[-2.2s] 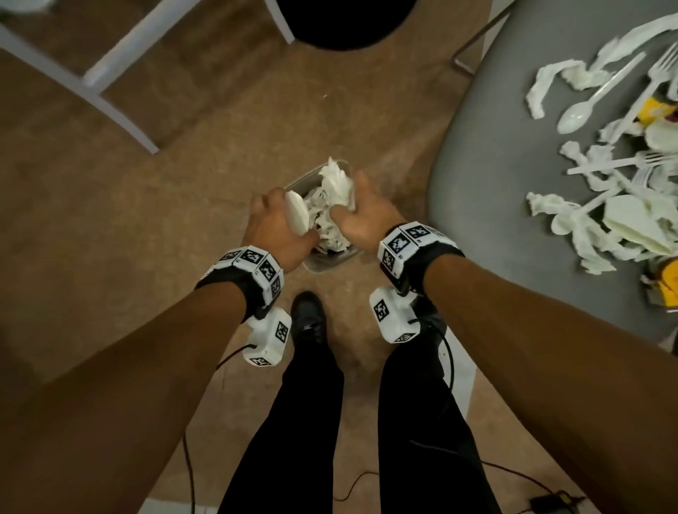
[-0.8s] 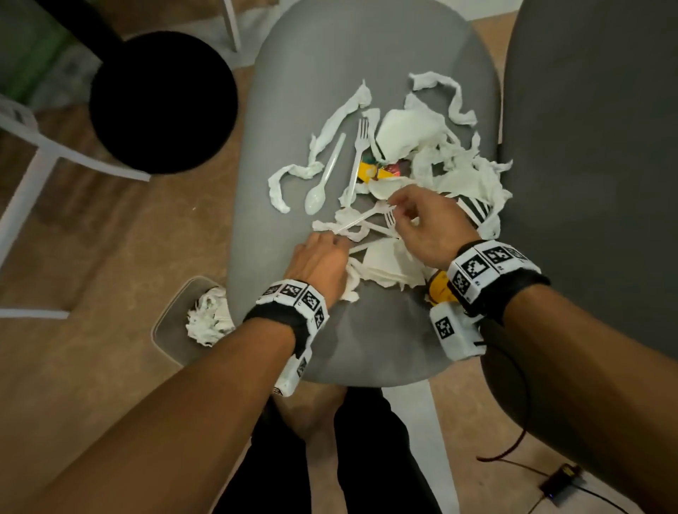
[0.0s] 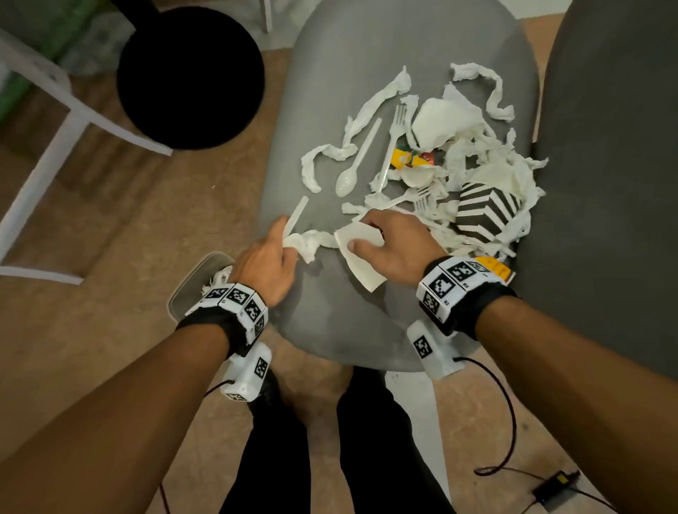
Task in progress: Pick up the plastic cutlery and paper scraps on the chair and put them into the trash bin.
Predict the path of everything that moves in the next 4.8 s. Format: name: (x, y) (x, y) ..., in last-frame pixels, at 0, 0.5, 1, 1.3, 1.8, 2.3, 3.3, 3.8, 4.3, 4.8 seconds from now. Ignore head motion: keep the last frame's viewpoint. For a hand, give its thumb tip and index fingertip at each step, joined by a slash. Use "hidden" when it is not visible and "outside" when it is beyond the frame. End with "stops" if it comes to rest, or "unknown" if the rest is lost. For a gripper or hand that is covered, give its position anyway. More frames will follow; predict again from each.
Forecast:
plastic utensil with tissue scrap: (301, 233) (149, 292) hidden hidden hidden hidden hidden hidden hidden hidden
flat white paper cup piece: (359, 252) (209, 300) hidden hidden hidden hidden hidden hidden hidden hidden
plastic spoon with tissue strips: (356, 163) (356, 163) (356, 163) (356, 163) (365, 146) (351, 151) (163, 250) (174, 298) hidden hidden
white plastic fork: (391, 146) (391, 146) (391, 146) (391, 146) (391, 146) (388, 158) (196, 225) hidden hidden hidden
left hand: (288, 247)/(292, 228) (149, 303)/(153, 303) (195, 314)/(189, 301) (235, 240)/(235, 224) (368, 167)/(349, 121) (335, 161)/(329, 160) (155, 266)/(166, 278) (187, 323)/(187, 317) (200, 266)/(206, 267) (389, 217)/(385, 176)
right hand: (350, 241)/(360, 235) (210, 300)/(222, 285) (211, 300)/(216, 292) (295, 244)/(288, 238) (412, 171)/(404, 176) (399, 152)/(385, 148) (181, 242)/(189, 241) (193, 304)/(194, 273) (261, 246)/(256, 225) (429, 156)/(422, 146)

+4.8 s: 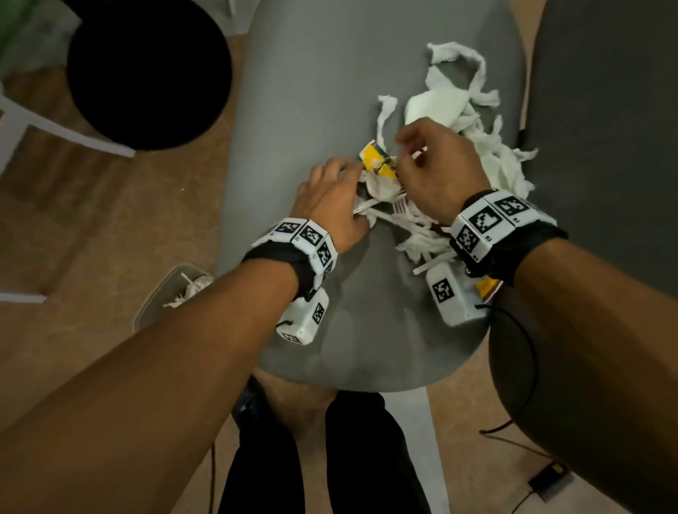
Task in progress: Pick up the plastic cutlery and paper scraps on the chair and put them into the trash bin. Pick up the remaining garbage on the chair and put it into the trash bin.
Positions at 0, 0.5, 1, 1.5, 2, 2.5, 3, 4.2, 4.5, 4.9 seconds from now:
plastic fork with crumpled tissue: (366, 207) (345, 210) (270, 244) (86, 345) (134, 347) hidden hidden hidden hidden hidden
large white paper cup piece: (434, 106) (416, 132) (342, 159) (152, 328) hidden hidden hidden hidden hidden hidden
yellow and red cup scrap: (378, 167) (378, 167) (378, 167) (378, 167) (378, 167) (378, 167) (355, 196) (202, 311) (146, 378) (181, 353)
curled white tissue strip: (472, 61) (472, 61) (472, 61) (472, 61) (472, 61) (472, 61) (463, 57) (188, 247) (152, 318) (187, 323)
left hand: (366, 221)/(359, 175) (339, 220)/(321, 222) (264, 248)/(261, 257) (109, 348)/(108, 343) (149, 350)/(155, 334) (278, 223)/(291, 202) (367, 201)/(359, 181) (209, 328)/(185, 295) (146, 395)/(123, 368) (178, 379)/(146, 332)
right hand: (405, 151)/(398, 140) (425, 146)/(448, 108) (343, 168)/(359, 150) (154, 328)/(158, 298) (151, 328)/(147, 315) (355, 187)/(343, 184) (439, 128)/(470, 65) (188, 241)/(205, 272) (140, 318)/(160, 322) (179, 347)/(188, 319)

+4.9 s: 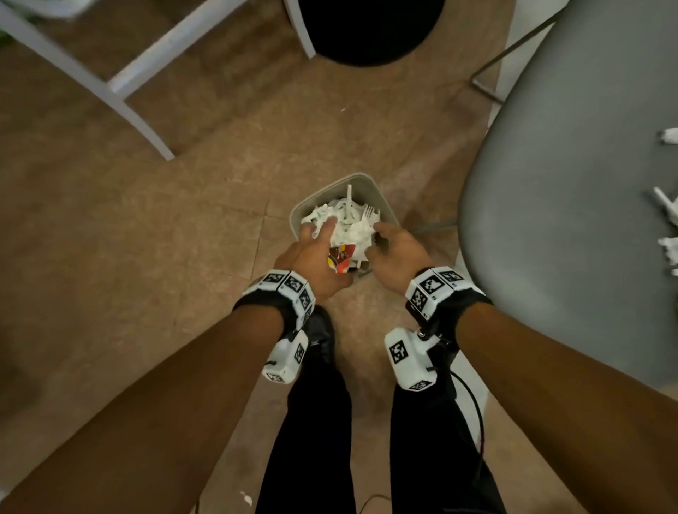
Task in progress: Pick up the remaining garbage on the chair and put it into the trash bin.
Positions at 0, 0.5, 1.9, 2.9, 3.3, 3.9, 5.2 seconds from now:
yellow and red cup scrap: (341, 258) (373, 250) (373, 250) (373, 250) (373, 250) hidden hidden
black and white striped cup: outside outside outside (337, 208) stops
long twisted tissue strip: hidden outside outside (348, 228) (363, 234) hidden hidden
bunch of plastic cutlery and tissue: (668, 223) (668, 223) (668, 223) (668, 223) (668, 223) outside (588, 177)
curved white paper cup piece: outside outside outside outside outside outside (661, 113)
left hand: (356, 278)/(332, 221) (415, 196)/(406, 164) (638, 202)/(644, 195) (343, 231)/(337, 227) (352, 208)/(350, 200) (664, 232)/outside (565, 188)/(565, 186)
right hand: (366, 249)/(370, 227) (520, 190)/(499, 180) outside (367, 231)/(384, 199) (404, 199)/(406, 178) outside outside

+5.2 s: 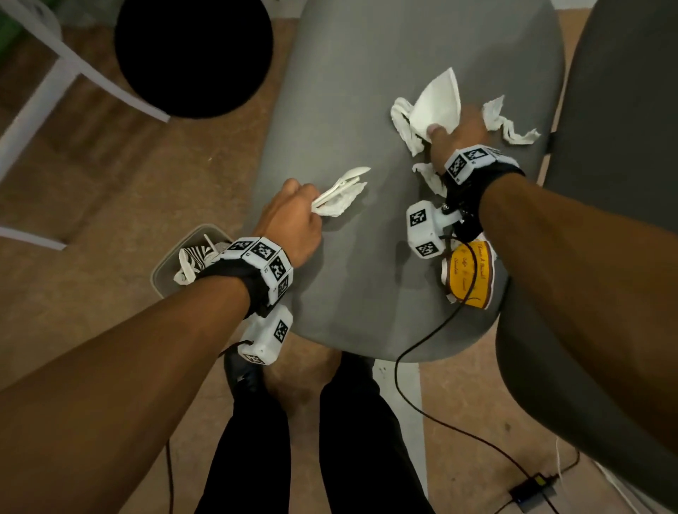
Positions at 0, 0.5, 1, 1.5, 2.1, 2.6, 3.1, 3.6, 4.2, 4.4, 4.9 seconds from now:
bunch of plastic cutlery and tissue: (340, 192) (224, 193) (182, 283) hidden hidden hidden hidden hidden hidden hidden hidden
curved white paper cup piece: (436, 104) (236, 143) (167, 288) hidden hidden hidden hidden hidden hidden hidden hidden
bent white tissue strips: (405, 122) (405, 122) (405, 122) (405, 122) (405, 122) (414, 111) (408, 100) (411, 131) (303, 169) (225, 196) (183, 261)
crushed yellow paper cup: (470, 272) (470, 272) (470, 272) (470, 272) (455, 257) (485, 193) (485, 148) (465, 150) (347, 208) (263, 241) (198, 281)
small twisted tissue scrap: (509, 122) (509, 122) (509, 122) (509, 122) (509, 122) (509, 122) (496, 119) (470, 121) (346, 185) (297, 210) hidden
left hand: (309, 212)/(317, 207) (218, 214)/(225, 209) (162, 287)/(170, 281) (191, 248)/(205, 245) (445, 193)/(459, 173) (417, 152)/(428, 147) (396, 138)/(404, 134) (391, 157)/(395, 155) (280, 206)/(290, 204) (209, 246)/(216, 243) (185, 295)/(200, 276)
right hand: (438, 124)/(461, 111) (245, 165)/(257, 166) (190, 281)/(204, 265) (219, 217)/(212, 209) (440, 263)/(479, 233) (470, 196)/(484, 188) (479, 146)/(481, 151) (465, 148)/(465, 155) (341, 220)/(344, 219) (261, 248)/(257, 249) (200, 283)/(194, 278)

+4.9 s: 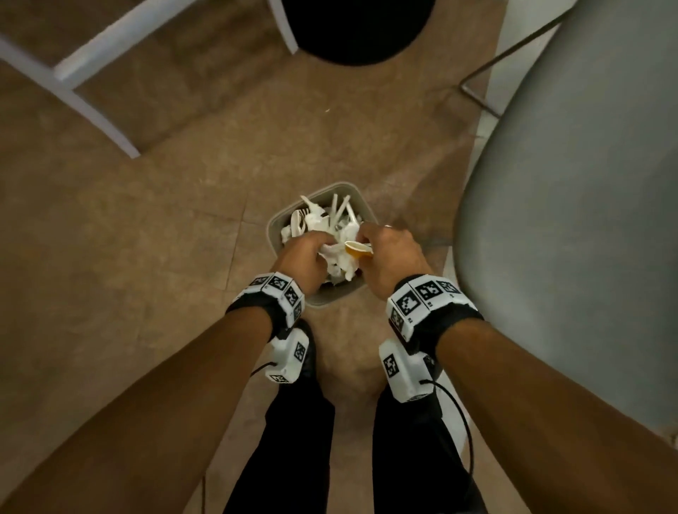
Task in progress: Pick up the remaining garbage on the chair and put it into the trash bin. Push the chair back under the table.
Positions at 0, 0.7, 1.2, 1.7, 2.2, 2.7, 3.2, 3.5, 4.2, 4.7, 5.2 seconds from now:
crushed yellow paper cup: (357, 250) (310, 247) (306, 258) (306, 258) (306, 258) (306, 258) hidden hidden hidden hidden hidden
left hand: (315, 258)/(334, 242) (288, 265)/(276, 228) (286, 271)/(279, 233) (263, 348)/(263, 325) outside outside outside outside outside unknown
right hand: (365, 253)/(355, 245) (325, 254)/(316, 237) (304, 277)/(309, 257) (366, 330)/(363, 322) outside outside outside outside outside unknown

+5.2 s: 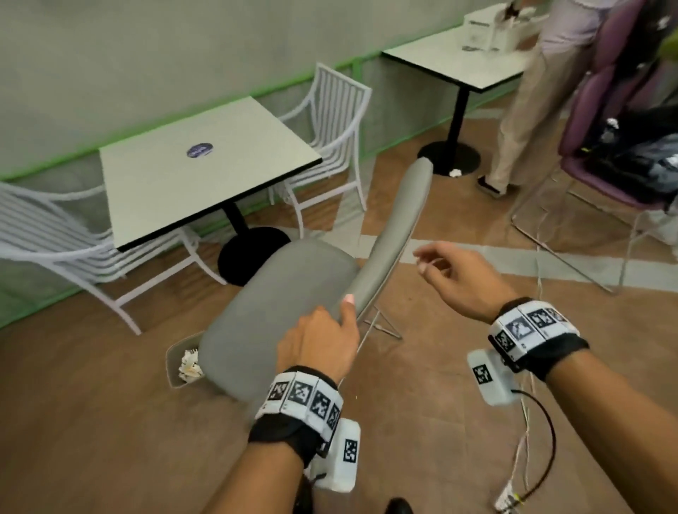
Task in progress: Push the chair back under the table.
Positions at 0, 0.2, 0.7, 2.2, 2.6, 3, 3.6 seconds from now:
left hand: (351, 296)/(333, 326) (349, 292)/(327, 334) (337, 294)/(311, 341) (186, 294)/(181, 318) (172, 254)/(168, 274) (162, 233)/(159, 253) (157, 212)/(153, 230)
right hand: (421, 268)/(415, 259) (370, 222)/(371, 223) (353, 232)/(390, 251) (324, 218)/(341, 231) (297, 192)/(315, 205) (281, 179)/(300, 190) (267, 162)/(286, 173)

